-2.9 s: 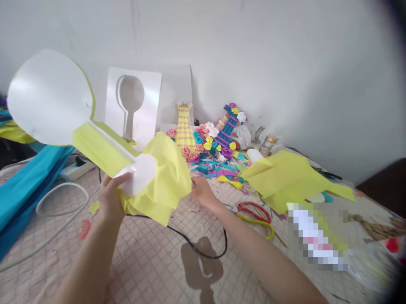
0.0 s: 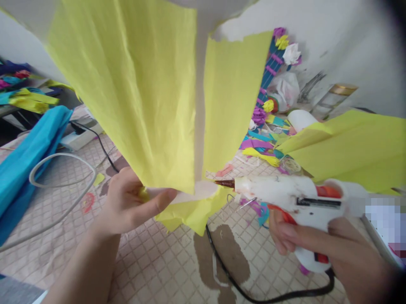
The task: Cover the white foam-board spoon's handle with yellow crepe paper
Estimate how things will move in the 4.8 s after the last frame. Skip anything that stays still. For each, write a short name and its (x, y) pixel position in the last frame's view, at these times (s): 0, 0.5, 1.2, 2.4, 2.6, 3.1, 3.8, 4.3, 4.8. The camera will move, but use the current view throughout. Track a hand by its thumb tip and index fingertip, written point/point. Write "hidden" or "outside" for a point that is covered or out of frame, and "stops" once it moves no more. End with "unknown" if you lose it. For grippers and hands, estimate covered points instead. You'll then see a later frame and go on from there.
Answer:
white foam-board spoon with yellow crepe paper: (155, 93) (164, 96) (37, 82) (34, 76) (34, 76) (62, 82) (124, 110) (146, 120) (154, 107)
white hot glue gun: (298, 207) (297, 208) (237, 175) (227, 181) (218, 186) hidden hidden hidden hidden
thin wooden stick: (344, 242) (344, 242) (344, 242) (344, 242) (344, 242) (332, 222) (322, 181) (248, 194) hidden
left hand: (171, 191)/(178, 183) (172, 188)/(177, 183) (91, 149)/(90, 131) (98, 155)/(94, 129) (99, 155)/(98, 129) (122, 160)/(117, 143) (160, 201)/(157, 185) (169, 209)/(175, 196) (175, 209)/(183, 197)
right hand: (275, 223)/(285, 243) (273, 219)/(284, 239) (219, 181)/(217, 185) (237, 186)/(231, 178) (303, 195)/(298, 199) (340, 238)/(341, 244) (337, 192)/(315, 211) (269, 214)/(253, 208) (280, 235)/(262, 219)

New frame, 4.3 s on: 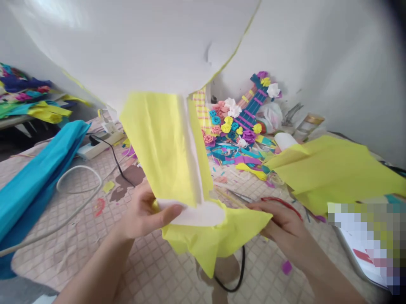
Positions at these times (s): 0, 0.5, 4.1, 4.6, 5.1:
white foam-board spoon with yellow crepe paper: (166, 144) (173, 136) (182, 144) stops
left hand: (177, 208)/(185, 196) (181, 208)/(189, 198) (185, 198)/(187, 181) stops
right hand: (251, 215)/(241, 212) (257, 230)/(246, 218) (267, 241)/(259, 227) (257, 229)/(251, 213) (265, 242)/(255, 230)

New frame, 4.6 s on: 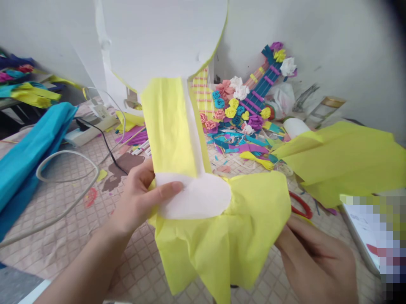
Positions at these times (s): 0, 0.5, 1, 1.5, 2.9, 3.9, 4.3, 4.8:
white foam-board spoon with yellow crepe paper: (174, 125) (175, 126) (168, 122) (158, 117) (208, 151) (189, 137) (172, 128) (165, 125)
scissors with red and yellow handles: (298, 207) (298, 207) (298, 207) (298, 207) (298, 207) (298, 207) (281, 209) (277, 208)
thin wooden stick: hidden hidden (295, 237) (295, 166) (326, 225) (335, 218) hidden hidden
left hand: (182, 185)/(181, 168) (181, 188)/(180, 171) (177, 188)/(177, 169) (174, 205)/(174, 191) (206, 212)/(209, 192) (192, 194)/(190, 180) (183, 181)/(180, 168) (179, 178)/(178, 162)
right hand: (267, 227)/(261, 209) (277, 244)/(267, 231) (292, 240)/(313, 223) (314, 185)/(311, 178) (255, 209)/(246, 217) (353, 199)/(332, 199) (282, 216)/(273, 201) (284, 211)/(279, 202)

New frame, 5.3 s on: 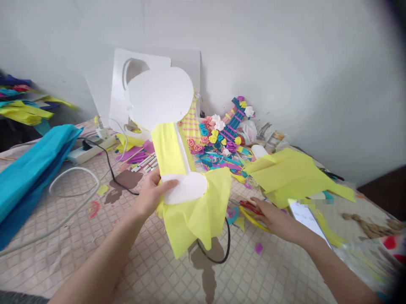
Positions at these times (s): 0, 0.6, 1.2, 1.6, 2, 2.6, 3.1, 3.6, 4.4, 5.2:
white foam-board spoon with yellow crepe paper: (170, 149) (166, 146) (169, 147) (176, 150) (180, 152) (175, 151) (175, 151) stops
scissors with red and yellow handles: (251, 214) (242, 224) (246, 223) (302, 207) (262, 215) (254, 213) (253, 214) (252, 215) (257, 217) (267, 188)
left hand: (179, 181)/(177, 172) (175, 180)/(174, 170) (175, 183)/(176, 170) (182, 191)/(181, 178) (186, 192)/(185, 179) stops
right hand: (255, 214)/(248, 203) (243, 221)/(247, 222) (247, 224)/(248, 217) (291, 216)/(311, 201) (254, 231)/(267, 199) (246, 228)/(257, 199) (243, 228)/(255, 205) (247, 226)/(256, 206) (253, 230)/(262, 208) (264, 184)/(261, 193)

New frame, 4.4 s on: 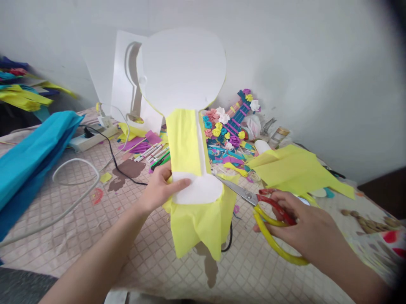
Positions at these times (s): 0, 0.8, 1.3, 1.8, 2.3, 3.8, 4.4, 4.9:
scissors with red and yellow handles: (261, 209) (274, 181) (276, 185) (264, 209) (276, 208) stops
right hand: (257, 221)/(267, 200) (269, 177)/(265, 186) (277, 175)/(260, 198) (257, 214)/(263, 215) (233, 178)/(234, 176) (234, 189)/(234, 184) (226, 191)/(225, 191) (233, 189)/(231, 194)

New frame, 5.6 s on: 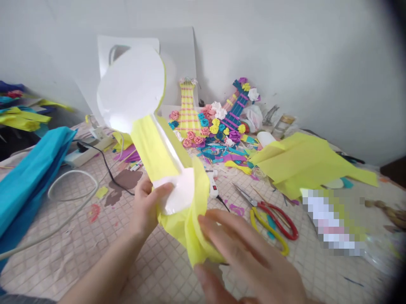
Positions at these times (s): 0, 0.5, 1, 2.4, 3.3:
white foam-board spoon with yellow crepe paper: (159, 148) (169, 149) (185, 153) (218, 149) (193, 157)
left hand: (173, 183)/(170, 176) (178, 182)/(178, 181) (195, 201)/(196, 184) (216, 201)/(216, 185) (200, 211)/(209, 196)
right hand: (203, 259)/(200, 217) (224, 237)/(194, 242) (229, 207)/(226, 192) (250, 204)/(244, 203) (232, 215)/(227, 205)

